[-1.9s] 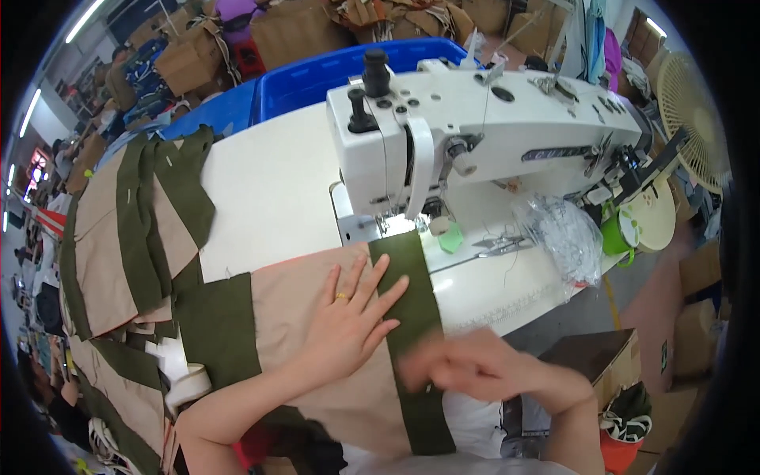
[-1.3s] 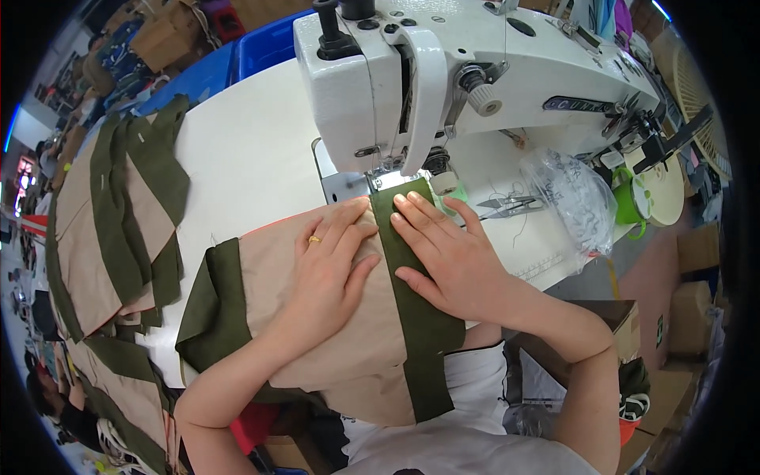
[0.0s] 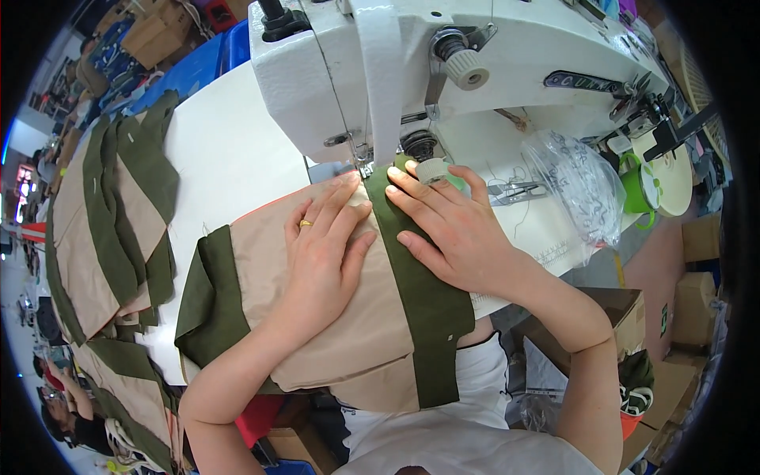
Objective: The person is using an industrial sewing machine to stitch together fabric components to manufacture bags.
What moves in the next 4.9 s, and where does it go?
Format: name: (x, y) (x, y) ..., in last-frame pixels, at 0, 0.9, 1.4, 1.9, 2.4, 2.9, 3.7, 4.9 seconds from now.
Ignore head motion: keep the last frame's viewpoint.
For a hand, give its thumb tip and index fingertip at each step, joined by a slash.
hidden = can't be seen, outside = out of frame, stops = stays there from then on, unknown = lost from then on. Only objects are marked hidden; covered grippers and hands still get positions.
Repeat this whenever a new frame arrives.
beige and olive fabric bag panel: (327, 327) (331, 329) (330, 319) (329, 315) (326, 314) (327, 312) (320, 299) (318, 286)
left hand: (367, 236)/(364, 213) (359, 226)/(358, 203) (359, 212)/(354, 193) (353, 206)/(348, 183) (351, 208)/(346, 182) (307, 241)/(302, 200) (302, 219)/(296, 182) (303, 218)/(293, 178)
right hand: (405, 237)/(396, 194) (414, 228)/(398, 198) (411, 217)/(395, 187) (408, 208)/(395, 184) (415, 274)/(396, 232) (425, 282)/(406, 240) (418, 258)/(398, 218) (420, 276)/(400, 230)

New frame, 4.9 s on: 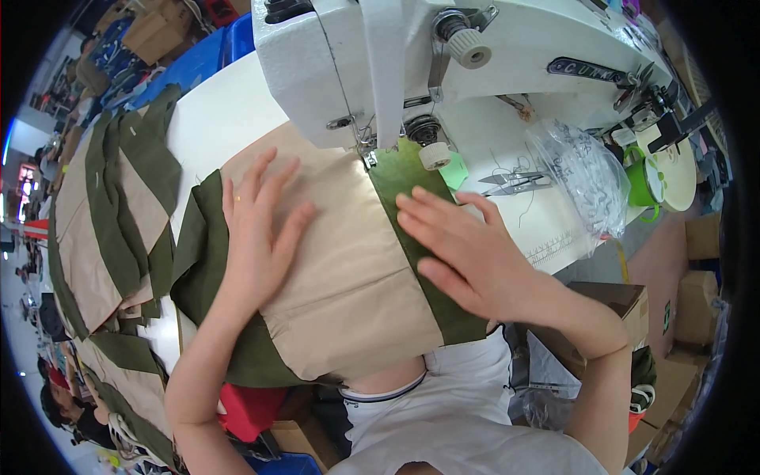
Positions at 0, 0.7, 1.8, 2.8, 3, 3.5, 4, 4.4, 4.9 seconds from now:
beige and olive fabric bag panel: (321, 275) (314, 270) (306, 253) (300, 238) (301, 235) (296, 228) (290, 218) (288, 213) (287, 208)
right hand: (424, 266)/(404, 218) (433, 296)/(415, 248) (425, 259)/(403, 216) (420, 242)/(394, 200) (420, 244)/(400, 206) (423, 242)/(405, 212) (413, 228)/(398, 198) (411, 223)/(397, 194) (411, 217)/(395, 186)

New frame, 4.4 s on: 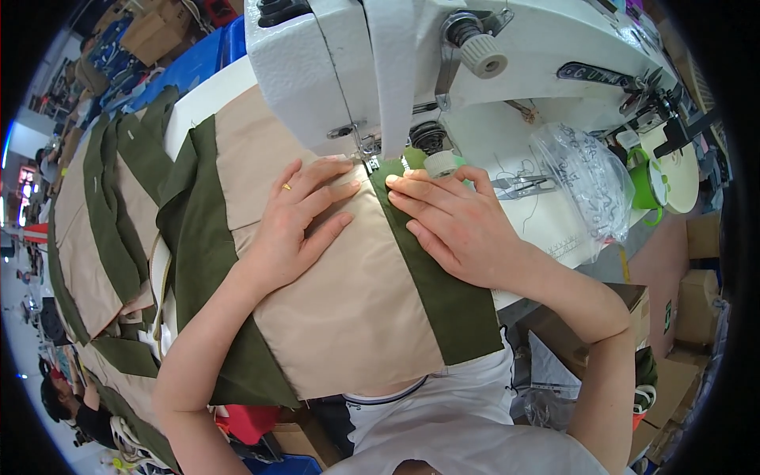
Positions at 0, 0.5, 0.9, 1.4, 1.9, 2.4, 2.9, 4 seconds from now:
beige and olive fabric bag panel: (289, 218) (288, 214) (286, 212) (285, 208) (286, 199) (279, 194) (279, 190) (259, 177)
left hand: (346, 219)/(356, 186) (342, 211)/(352, 180) (338, 211)/(349, 177) (362, 248)/(372, 206) (356, 235)/(364, 196) (349, 228)/(363, 188) (358, 255)/(372, 218) (348, 221)/(355, 190)
right hand: (413, 229)/(398, 199) (413, 222)/(396, 191) (414, 225)/(397, 194) (421, 241)/(405, 222) (417, 240)/(398, 211) (420, 246)/(402, 219) (425, 243)/(409, 224) (417, 229)/(397, 197)

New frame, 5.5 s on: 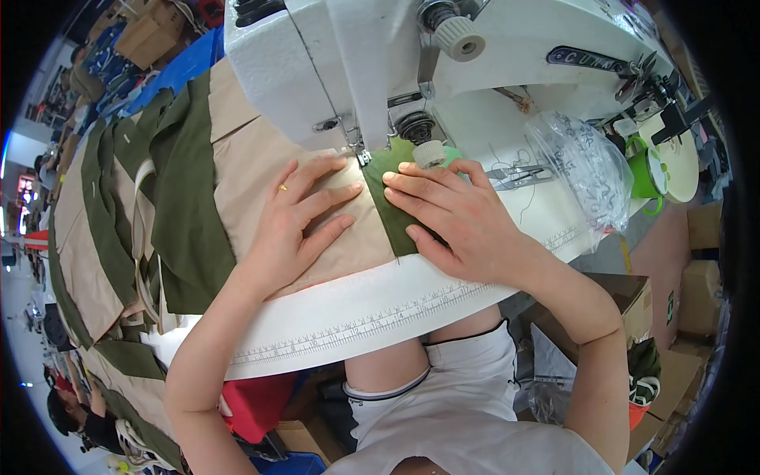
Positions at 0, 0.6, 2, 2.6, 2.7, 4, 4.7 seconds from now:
beige and olive fabric bag panel: (243, 160) (241, 158) (237, 143) (235, 143) (235, 143) (228, 130) (220, 124)
left hand: (347, 224)/(357, 192) (358, 256)/(373, 223) (346, 224)/(358, 194) (348, 229)/(363, 213) (348, 229)/(362, 213) (329, 205)/(346, 188) (324, 188)/(336, 170)
right hand: (417, 229)/(395, 195) (426, 231)/(407, 219) (425, 221)/(401, 192) (428, 227)/(405, 196) (428, 227)/(405, 195) (423, 220)/(399, 182) (411, 195)/(380, 160)

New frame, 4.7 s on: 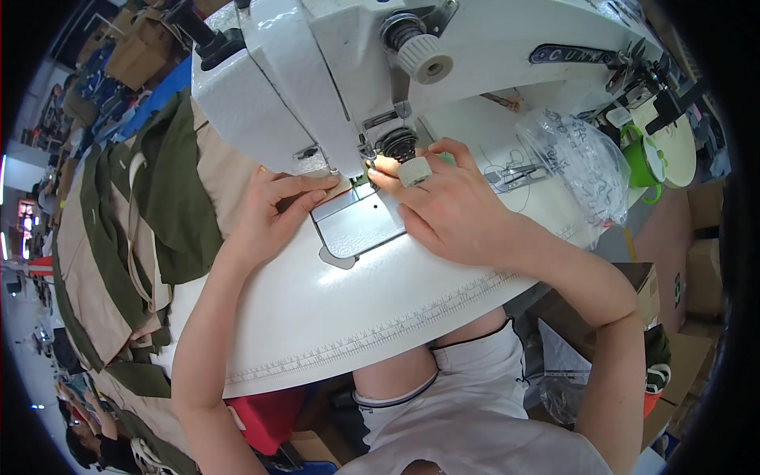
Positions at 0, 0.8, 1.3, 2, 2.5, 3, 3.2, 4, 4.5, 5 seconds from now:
beige and olive fabric bag panel: (211, 148) (211, 139) (218, 159) (242, 213) (241, 215) (83, 222) (92, 259) (86, 257) stops
beige and olive fabric bag panel: (140, 413) (140, 413) (140, 413) (140, 413) (140, 413) (140, 413) (140, 413) (133, 429) (100, 454) (266, 306)
left hand: (319, 203)/(330, 184) (314, 194)/(325, 175) (278, 270)/(291, 254) (253, 323)/(255, 316) (169, 226)/(153, 224) unknown
right hand: (405, 205)/(372, 173) (406, 198)/(374, 167) (427, 193)/(387, 175) (400, 281)/(375, 278) (406, 287)/(376, 288) (426, 261)/(390, 262) (426, 260)/(393, 261) (428, 248)/(398, 251) (424, 242)/(398, 245) (416, 231)/(379, 222)

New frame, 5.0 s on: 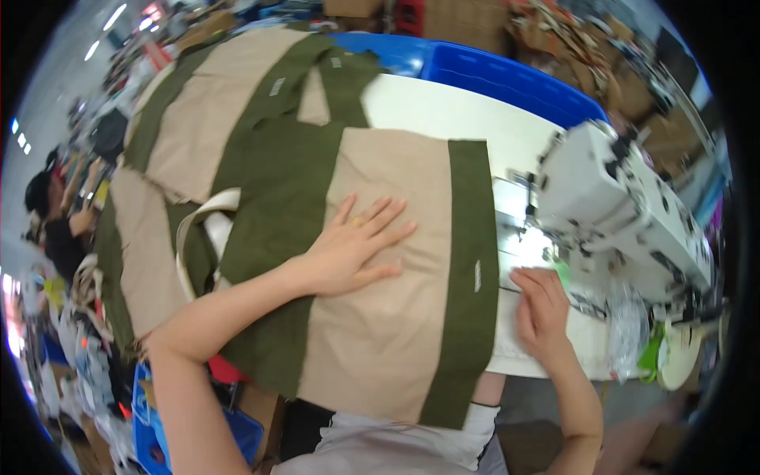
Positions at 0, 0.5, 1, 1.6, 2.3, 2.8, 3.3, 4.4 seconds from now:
beige and olive fabric bag panel: (362, 267) (383, 302) (401, 327) (402, 328) (409, 327) (410, 325) (409, 323) (408, 316)
left hand: (395, 271)/(412, 225) (460, 255)/(476, 220) (493, 287)/(505, 258) (494, 280)/(506, 253) (497, 278)/(504, 253) (494, 273)/(502, 248) (496, 266)/(503, 242) (494, 254)/(502, 232)
right hand: (523, 298)/(515, 276) (478, 356)/(480, 326) (507, 307)/(520, 272) (514, 293)/(524, 268) (519, 287)/(524, 262) (518, 284)/(525, 258) (516, 296)/(521, 266) (520, 305)/(523, 274)

